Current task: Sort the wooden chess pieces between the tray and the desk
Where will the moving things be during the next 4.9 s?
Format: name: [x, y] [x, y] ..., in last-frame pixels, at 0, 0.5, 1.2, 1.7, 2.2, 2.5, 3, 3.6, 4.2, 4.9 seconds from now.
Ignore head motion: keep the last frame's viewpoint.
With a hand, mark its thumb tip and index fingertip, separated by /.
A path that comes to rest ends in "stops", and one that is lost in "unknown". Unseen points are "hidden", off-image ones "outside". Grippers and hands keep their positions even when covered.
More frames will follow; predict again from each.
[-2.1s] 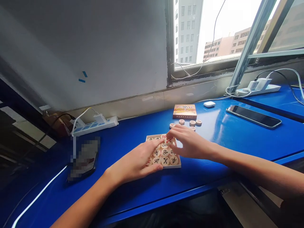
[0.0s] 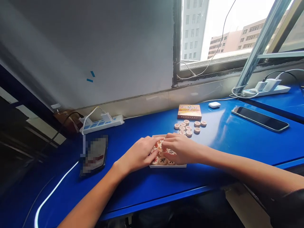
left hand: [158, 150]/[166, 139] [160, 148]/[165, 142] [161, 146]/[165, 142] [162, 146]/[165, 143] [160, 146]/[165, 143] [160, 145]/[163, 143] [160, 146]/[163, 143] [157, 141]/[160, 136] [164, 146]/[160, 132] [157, 152]/[161, 139]
right hand: [164, 152]/[167, 153] [165, 152]/[165, 155] [174, 127]/[170, 127] [172, 131]/[169, 131] [173, 131]/[170, 133] [174, 132]/[173, 133] [176, 129]/[175, 129] [175, 130]/[171, 126] [167, 137]/[165, 135] [168, 137]/[169, 138]

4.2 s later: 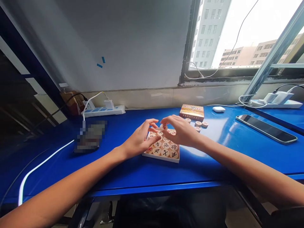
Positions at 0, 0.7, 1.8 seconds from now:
left hand: [160, 137]/[158, 123] [152, 143]/[158, 132] [155, 140]/[162, 131]
right hand: [165, 130]/[163, 127] [165, 129]/[167, 131] [156, 149]/[157, 150]

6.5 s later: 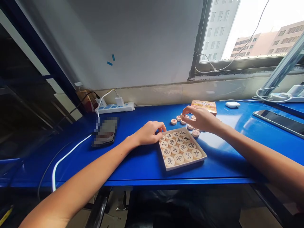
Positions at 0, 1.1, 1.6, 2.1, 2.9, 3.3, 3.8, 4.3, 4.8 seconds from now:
square chess tray: [181, 149] [177, 147] [178, 148] [178, 148] [176, 145] stops
right hand: [183, 118]/[182, 118] [175, 130]/[172, 129] [175, 140]/[174, 137] [176, 134]/[174, 132] unknown

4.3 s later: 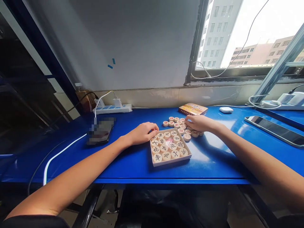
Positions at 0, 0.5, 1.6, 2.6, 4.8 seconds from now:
square chess tray: [170, 146] [170, 147] [161, 144] [144, 132] [152, 147]
left hand: [159, 132]/[158, 134] [159, 133]/[158, 134] [153, 130]/[154, 132] [134, 123]/[134, 124] [179, 176]/[182, 193]
right hand: [185, 123]/[186, 124] [198, 127]/[195, 120] [199, 124]/[194, 122] [151, 102]/[151, 103] outside/[129, 222]

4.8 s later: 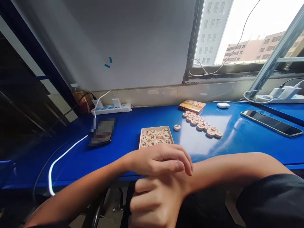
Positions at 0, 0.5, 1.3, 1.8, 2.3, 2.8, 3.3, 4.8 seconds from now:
wooden chess piece, black character: hidden hidden [157, 127] [155, 128] [150, 122] [154, 125] [154, 124] hidden
left hand: [187, 169]/[190, 184] [176, 159]/[176, 168] [158, 131]/[156, 127] [156, 129]/[156, 128] [154, 126]/[151, 122] [154, 129]/[155, 122] [154, 129]/[155, 121] [154, 130]/[157, 130]
right hand: outside/[140, 216] [134, 215]/[149, 211] [161, 123]/[160, 122] [156, 130]/[154, 128] [157, 127]/[156, 121] [154, 128]/[157, 127] [157, 124]/[158, 127] [177, 120]/[175, 119]

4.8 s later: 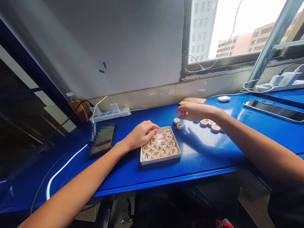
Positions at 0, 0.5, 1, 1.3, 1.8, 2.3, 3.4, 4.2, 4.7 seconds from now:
wooden chess piece, black character: [180, 126] [180, 126] [179, 124] [179, 123] [180, 121] [176, 120] [168, 128] hidden hidden
left hand: [157, 131]/[159, 130] [157, 131]/[160, 130] [157, 131]/[160, 130] [157, 131]/[160, 130] [157, 131]/[160, 130] [157, 131]/[160, 130] [156, 133]/[158, 129] [154, 134]/[158, 128] [155, 133]/[159, 124]
right hand: [179, 118]/[177, 117] [183, 130]/[171, 123] [181, 129]/[172, 124] [180, 128]/[172, 123] [180, 127]/[174, 122] [180, 126]/[171, 121] [167, 131]/[165, 130] [165, 136]/[163, 139] [162, 135]/[159, 136]

